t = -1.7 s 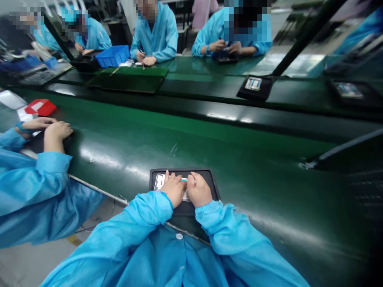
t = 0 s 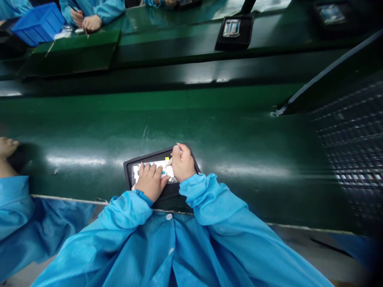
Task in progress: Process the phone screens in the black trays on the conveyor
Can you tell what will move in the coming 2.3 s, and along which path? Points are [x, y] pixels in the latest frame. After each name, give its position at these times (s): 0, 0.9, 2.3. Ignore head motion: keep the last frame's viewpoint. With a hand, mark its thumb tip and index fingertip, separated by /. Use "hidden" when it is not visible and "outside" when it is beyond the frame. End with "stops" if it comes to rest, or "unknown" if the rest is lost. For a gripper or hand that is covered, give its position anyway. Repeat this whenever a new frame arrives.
white pointed stick tool: [172, 159] [181, 161] [209, 171]
left hand: [167, 177]/[161, 167] [126, 179]/[126, 174] unknown
right hand: [175, 147]/[175, 145] [187, 142]/[186, 143] [213, 155]/[214, 155]

